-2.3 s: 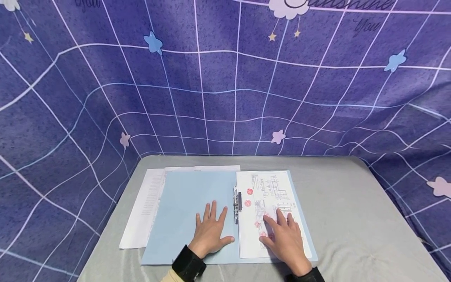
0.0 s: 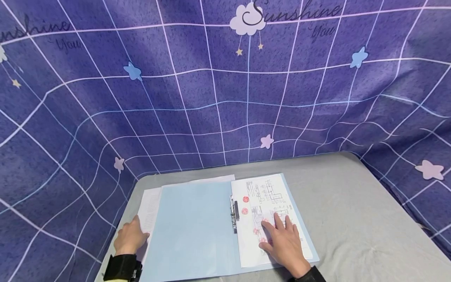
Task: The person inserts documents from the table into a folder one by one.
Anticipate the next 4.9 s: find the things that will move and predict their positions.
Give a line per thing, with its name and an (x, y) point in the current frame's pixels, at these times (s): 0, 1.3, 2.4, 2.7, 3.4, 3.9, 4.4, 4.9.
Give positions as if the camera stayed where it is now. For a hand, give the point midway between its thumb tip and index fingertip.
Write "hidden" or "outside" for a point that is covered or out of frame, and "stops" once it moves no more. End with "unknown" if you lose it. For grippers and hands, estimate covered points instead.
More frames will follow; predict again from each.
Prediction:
white sheet with printed text: (147, 219) (147, 223) (154, 189) (176, 188) (224, 200) (231, 205) (259, 202) (283, 206)
left hand: (138, 227) (132, 225) (118, 190) (139, 192) (188, 200) (198, 206) (215, 218) (227, 237)
right hand: (257, 235) (258, 234) (258, 235) (258, 229) (248, 216) (256, 217) (285, 208) (311, 211)

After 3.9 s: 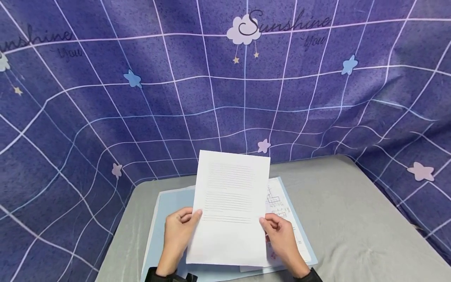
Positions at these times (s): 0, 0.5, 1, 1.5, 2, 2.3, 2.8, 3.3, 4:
white sheet with printed text: (230, 208) (258, 205) (283, 209) (293, 213) (285, 213) (271, 214) (265, 218) stops
left hand: (197, 210) (214, 221) (225, 240) (227, 245) stops
right hand: (254, 220) (282, 210) (308, 213) (319, 217) (308, 213) (296, 212) (288, 213) stops

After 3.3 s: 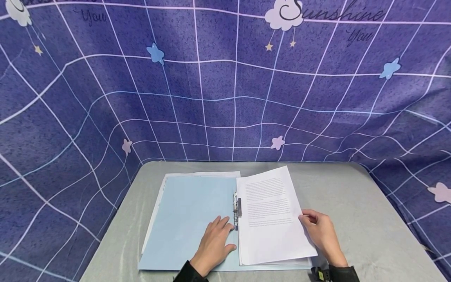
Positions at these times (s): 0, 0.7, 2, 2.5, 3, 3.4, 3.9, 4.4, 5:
right hand: (296, 215) (295, 217) (260, 236) stops

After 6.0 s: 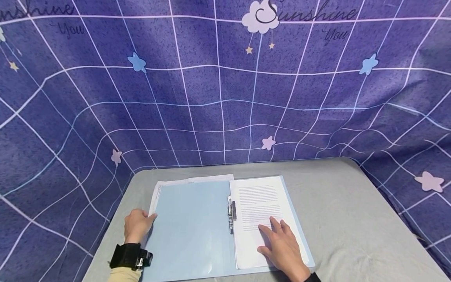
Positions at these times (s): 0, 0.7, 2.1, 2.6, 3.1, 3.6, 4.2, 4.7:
white sheet with technical drawings: (154, 204) (142, 208) (131, 192) (151, 190) (186, 199) (212, 211) (220, 216) (235, 216)
left hand: (147, 217) (122, 206) (92, 184) (111, 182) (150, 191) (178, 202) (187, 207) (200, 214)

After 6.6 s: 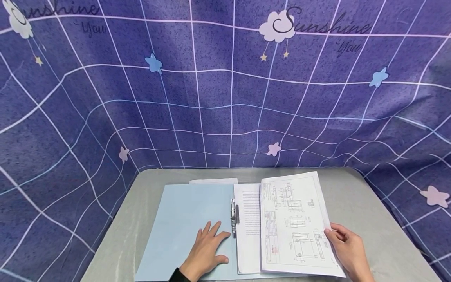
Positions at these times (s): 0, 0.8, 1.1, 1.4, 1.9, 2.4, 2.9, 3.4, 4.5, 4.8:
white sheet with technical drawings: (297, 224) (274, 220) (270, 221) (268, 222) (268, 223) stops
right hand: (321, 227) (296, 219) (292, 218) (291, 219) (290, 220) (289, 223) (291, 227) (288, 222) (251, 247) (251, 247)

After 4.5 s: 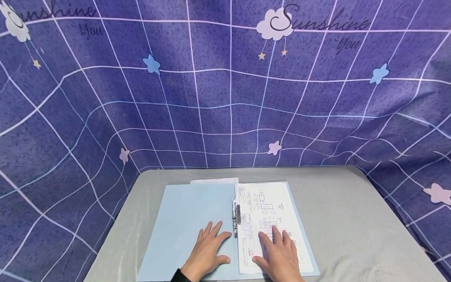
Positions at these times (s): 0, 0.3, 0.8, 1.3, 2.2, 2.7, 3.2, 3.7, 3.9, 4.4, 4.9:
white sheet with faint print: (215, 181) (215, 181) (215, 181) (215, 181) (215, 181) (215, 181) (215, 181) (229, 178) (228, 180) (223, 175) (223, 171)
left hand: (227, 248) (227, 248) (223, 225) (207, 176) (206, 183) (206, 185) (206, 183) (205, 185) (205, 183) (201, 165) (194, 143)

